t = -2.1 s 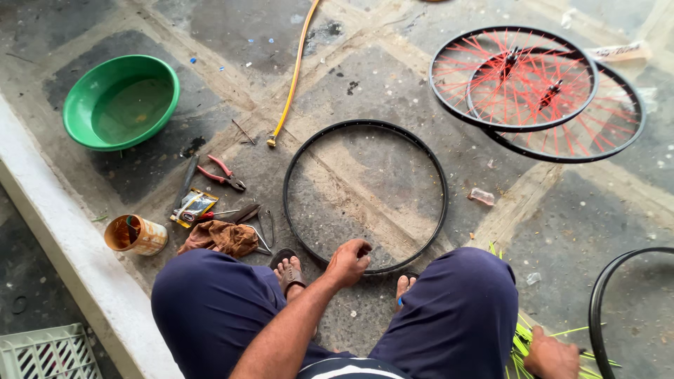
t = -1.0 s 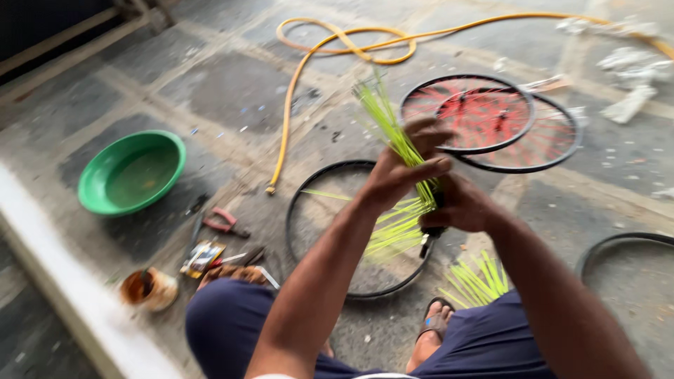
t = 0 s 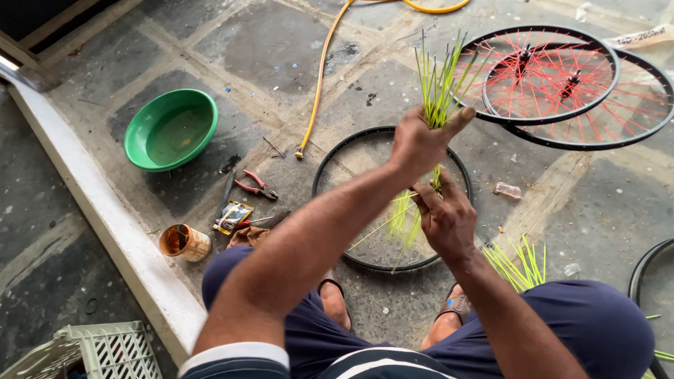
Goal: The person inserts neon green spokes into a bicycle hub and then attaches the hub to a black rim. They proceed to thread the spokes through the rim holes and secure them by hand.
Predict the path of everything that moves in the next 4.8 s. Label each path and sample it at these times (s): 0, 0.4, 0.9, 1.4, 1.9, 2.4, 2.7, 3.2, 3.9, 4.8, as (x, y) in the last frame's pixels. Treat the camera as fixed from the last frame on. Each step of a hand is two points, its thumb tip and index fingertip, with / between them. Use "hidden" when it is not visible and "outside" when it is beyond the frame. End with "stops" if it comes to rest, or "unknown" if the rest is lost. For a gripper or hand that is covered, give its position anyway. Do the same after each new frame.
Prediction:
black hub with neon green spokes: (427, 193) (414, 199) (431, 220) (419, 226) (408, 177) (398, 173) (401, 192) (420, 199) (410, 189) (372, 183)
left hand: (471, 116)/(443, 138) (454, 142)/(440, 169) (482, 143)/(476, 158) (461, 131)/(451, 152) (442, 87)/(444, 107) (415, 79)/(416, 102) (450, 112)/(451, 123) (486, 120)/(474, 138) (477, 85)/(451, 121) (340, 87)/(338, 99)
right hand: (412, 195)/(414, 182) (427, 198)/(437, 189) (418, 197)/(425, 177) (414, 219)/(418, 189) (454, 183)/(462, 184) (417, 215)/(415, 208) (441, 197)/(432, 188) (447, 187)/(446, 179) (436, 238)/(433, 167) (387, 251)/(392, 261)

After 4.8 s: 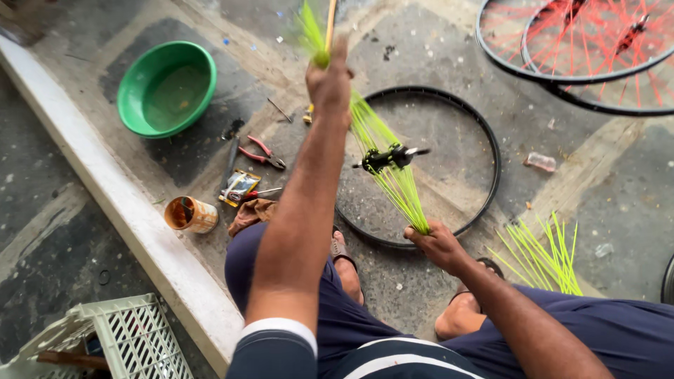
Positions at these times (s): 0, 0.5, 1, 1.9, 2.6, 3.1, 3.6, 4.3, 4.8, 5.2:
black hub with neon green spokes: (386, 159) (396, 169) (417, 157) (404, 170) (399, 166) (404, 167) (413, 172) (401, 169) (406, 161) (405, 162)
left hand: (343, 44)/(340, 58) (395, 145)/(393, 145) (415, 171)/(400, 163) (400, 203)/(397, 199) (390, 199)/(389, 194) (391, 198)/(390, 194) (396, 194)/(388, 192) (400, 190)/(402, 200) (404, 182)/(406, 193) (403, 183)/(404, 194)
right hand: (406, 232)/(411, 240) (409, 218)/(415, 222) (395, 213)/(400, 208) (399, 184)/(399, 185) (392, 186)/(394, 183) (397, 186)/(399, 190) (390, 192)/(391, 194) (391, 198)/(388, 201) (393, 191)/(387, 190) (392, 196)/(386, 193)

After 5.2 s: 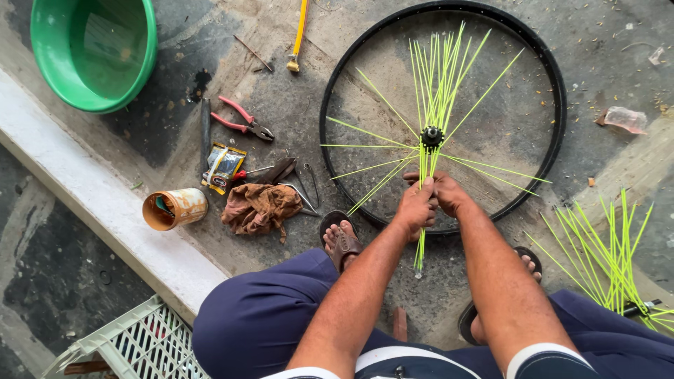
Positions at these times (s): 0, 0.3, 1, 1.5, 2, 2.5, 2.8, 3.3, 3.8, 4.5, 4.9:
left hand: (430, 178)/(432, 192) (440, 179)/(446, 195) (430, 178)/(428, 180) (443, 183)/(442, 177) (436, 178)/(434, 172) (428, 182)/(420, 167) (430, 178)/(423, 172) (429, 179)/(428, 174) (435, 186)/(431, 174) (446, 190)/(439, 191) (459, 196)/(456, 203)
right hand: (416, 184)/(407, 175) (416, 178)/(411, 160) (437, 155)/(437, 153) (450, 150)/(449, 147) (439, 162)/(442, 155) (446, 160)/(460, 150) (434, 169)/(440, 160) (432, 167)/(435, 162) (437, 167)/(438, 166) (439, 164)/(439, 164) (452, 158)/(448, 160)

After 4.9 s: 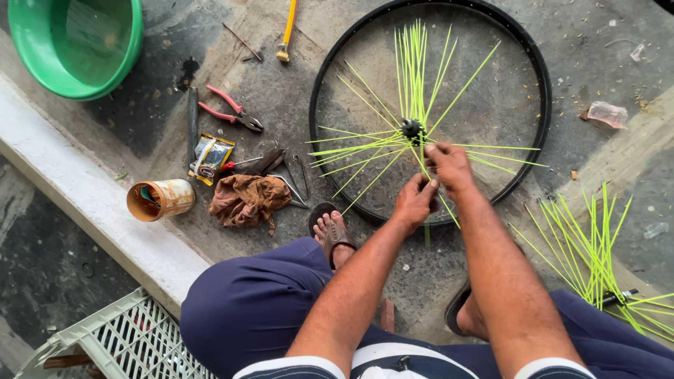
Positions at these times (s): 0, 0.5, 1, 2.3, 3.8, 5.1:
black hub with neon green spokes: (412, 130) (420, 133) (415, 140) (405, 133) (404, 136) (395, 141)
black bicycle rim: (430, 112) (431, 116) (457, 116) (441, 119) (434, 112) (420, 117)
left hand: (437, 183)/(434, 190) (442, 195)/(428, 182) (442, 206)/(423, 185) (427, 203)/(411, 177) (429, 204)/(412, 189) (432, 218)/(411, 185)
right hand: (431, 146)/(427, 149) (498, 189)/(524, 187) (550, 159)/(568, 164) (566, 215)/(556, 242) (574, 183)/(556, 209) (538, 123)/(535, 150)

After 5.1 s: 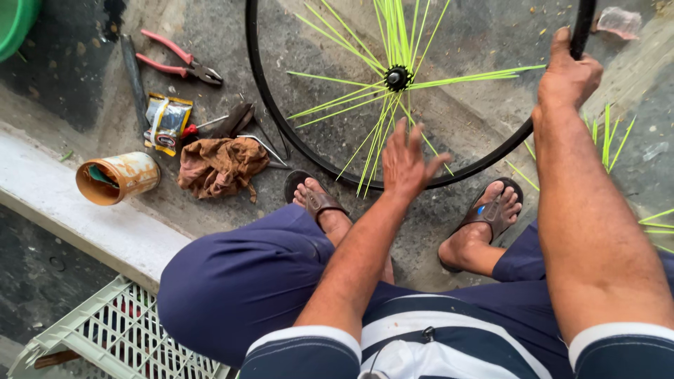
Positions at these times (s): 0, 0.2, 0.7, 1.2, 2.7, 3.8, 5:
black hub with neon green spokes: (397, 78) (394, 79) (394, 63) (411, 64) (407, 64) (402, 71) (383, 85)
black bicycle rim: (416, 42) (413, 39) (394, 47) (414, 51) (419, 52) (404, 62) (377, 88)
left hand: (449, 160)/(422, 128) (429, 181)/(446, 148) (410, 161)/(436, 138) (414, 173)/(436, 141) (414, 178)/(434, 145) (411, 180)/(435, 148) (419, 166)/(430, 147)
right hand: (561, 28)/(558, 62) (545, 26)/(544, 53) (665, 75)/outside (557, 243)/(579, 235) (577, 240)/(584, 235) (541, 253)/(551, 236) outside

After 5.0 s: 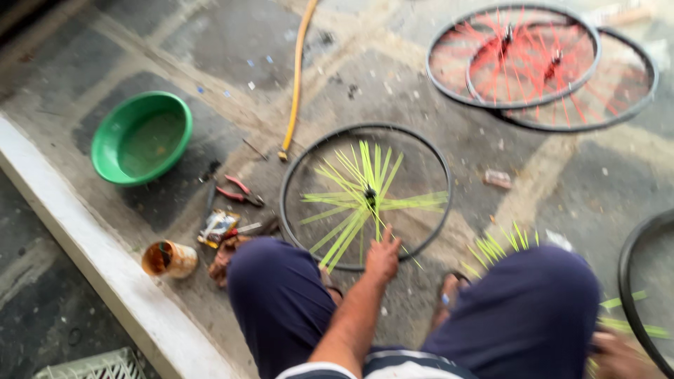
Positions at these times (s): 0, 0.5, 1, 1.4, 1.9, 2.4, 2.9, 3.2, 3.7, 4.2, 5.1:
black hub with neon green spokes: (371, 198) (365, 190) (378, 185) stops
black bicycle rim: (366, 197) (362, 193) (374, 180) (372, 182) (375, 180) (377, 179) (381, 177) (381, 177) (378, 176) (380, 177) (376, 174)
left hand: (392, 252)/(399, 240) (391, 245)/(399, 235) (398, 244)/(410, 230) (396, 244)/(409, 230) (395, 243)/(409, 226) (399, 248)/(409, 225) (400, 250)/(410, 223) (400, 248)/(410, 222) (398, 245)/(409, 222) (411, 250)/(403, 219) (414, 248)/(411, 235)
right hand: (576, 298)/(572, 291) (512, 211)/(505, 202) (446, 246)/(443, 244) (438, 257)/(440, 255) (436, 254)/(437, 252) (441, 250)/(433, 259) (440, 246)/(430, 260) (442, 245)/(433, 258) (439, 243)/(434, 255) (446, 239)/(442, 252) (434, 261)/(434, 261)

